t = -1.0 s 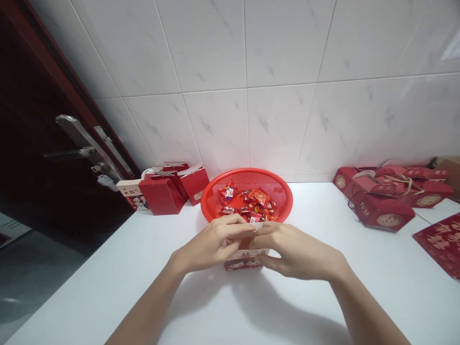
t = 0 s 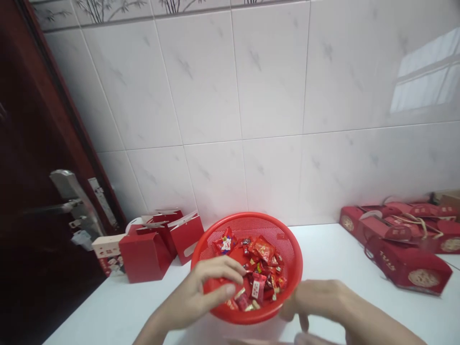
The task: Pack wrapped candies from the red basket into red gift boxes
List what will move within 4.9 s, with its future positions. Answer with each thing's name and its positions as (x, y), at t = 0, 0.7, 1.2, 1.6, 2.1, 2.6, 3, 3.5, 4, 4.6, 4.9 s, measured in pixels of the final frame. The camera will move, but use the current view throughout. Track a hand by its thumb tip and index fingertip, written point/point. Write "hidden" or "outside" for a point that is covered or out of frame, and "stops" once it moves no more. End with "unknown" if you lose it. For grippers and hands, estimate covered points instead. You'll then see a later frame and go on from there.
large orange-red snack packet: (263, 249) (263, 249) (268, 248) (270, 247) (271, 247) (270, 249) (264, 276) stops
left hand: (236, 290)/(244, 292) (263, 306)/(274, 281) (243, 258)/(243, 259) (252, 251)/(249, 254) (241, 244)/(248, 245) (251, 257)/(264, 247) (246, 251)/(250, 253) (258, 262)/(261, 263) (256, 245)/(262, 241) (268, 261)/(272, 257) (263, 266)/(273, 262)
right hand: (296, 335)/(286, 330) (271, 263)/(262, 261) (270, 256)/(265, 246) (271, 253)/(267, 241) (271, 254)/(266, 241) (272, 250)/(271, 235) (273, 250)/(272, 237) (276, 246)/(279, 231) stops

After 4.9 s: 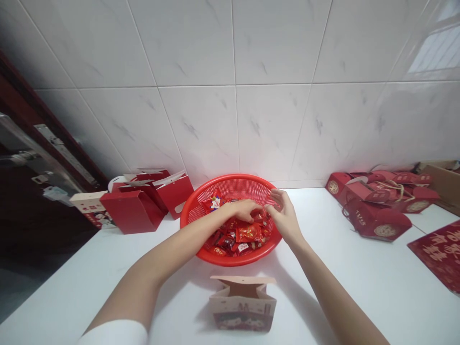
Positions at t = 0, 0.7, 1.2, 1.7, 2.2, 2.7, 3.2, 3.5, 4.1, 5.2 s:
bunch of red wrapped candies: hidden hidden hidden (259, 204) (262, 195) (261, 197) (268, 197) (264, 197) (265, 199) (273, 196)
left hand: (250, 221)/(259, 218) (257, 199)/(258, 195) (249, 249)/(254, 235) (254, 204)/(255, 197) (257, 199)/(252, 204) (258, 206)/(252, 208) (240, 188)/(240, 190) (221, 199)/(225, 194) (230, 201)/(237, 200) (240, 202)/(238, 205)
right hand: (267, 204)/(270, 192) (259, 203)/(259, 195) (264, 205)/(262, 198) (267, 212)/(259, 191) (262, 195)/(261, 203) (261, 196)/(256, 198) (263, 194)/(260, 193) (260, 198)/(257, 195) (259, 200)/(255, 200) (266, 194)/(267, 194)

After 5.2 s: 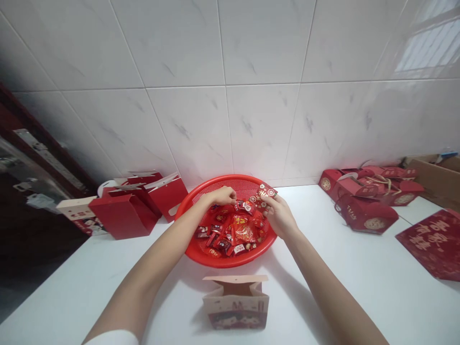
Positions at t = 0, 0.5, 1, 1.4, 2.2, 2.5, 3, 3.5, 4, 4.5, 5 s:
left hand: (234, 203)/(233, 206) (222, 213)/(224, 211) (234, 208)/(242, 204) (229, 205)/(235, 205) (238, 203)/(239, 205) (251, 185)/(255, 185) (255, 190)/(258, 186) (261, 197)/(263, 189) (249, 191)/(252, 192) (241, 207)/(248, 208) (253, 185)/(254, 173)

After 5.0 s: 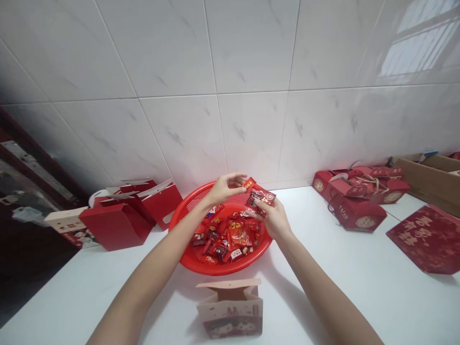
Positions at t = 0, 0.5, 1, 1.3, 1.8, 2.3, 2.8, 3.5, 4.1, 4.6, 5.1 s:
left hand: (248, 190)/(248, 178) (251, 204)/(256, 197) (257, 208)/(257, 207) (257, 211)/(259, 211) (244, 209)/(243, 208) (240, 234)/(241, 234) (237, 265)/(240, 253) (235, 223)/(240, 223) (232, 252)/(236, 242) (231, 230)/(249, 216) (228, 225)/(247, 216)

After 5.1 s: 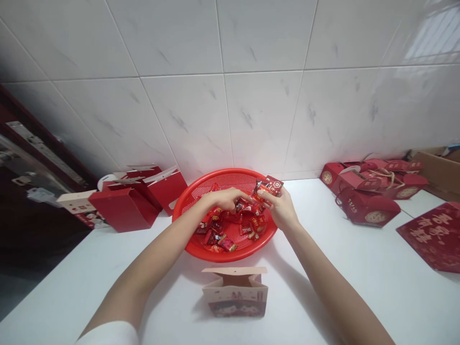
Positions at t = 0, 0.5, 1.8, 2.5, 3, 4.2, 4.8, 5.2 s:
left hand: (232, 213)/(251, 206) (233, 207)/(248, 203) (254, 181)/(251, 188) (231, 228)/(239, 226) (216, 242)/(213, 228) (226, 224)/(237, 214) (222, 231)/(232, 219) (223, 231)/(232, 219)

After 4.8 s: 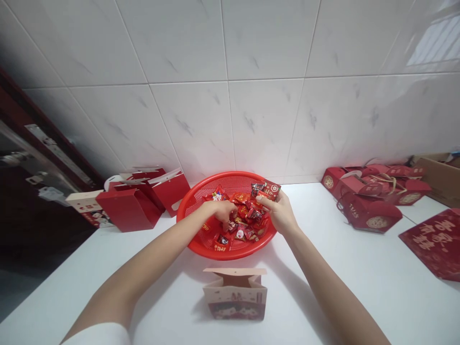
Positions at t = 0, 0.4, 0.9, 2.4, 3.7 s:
left hand: (223, 233)/(233, 221) (224, 233)/(233, 222) (233, 221)/(240, 216) (248, 196)/(250, 185) (244, 228)/(247, 228)

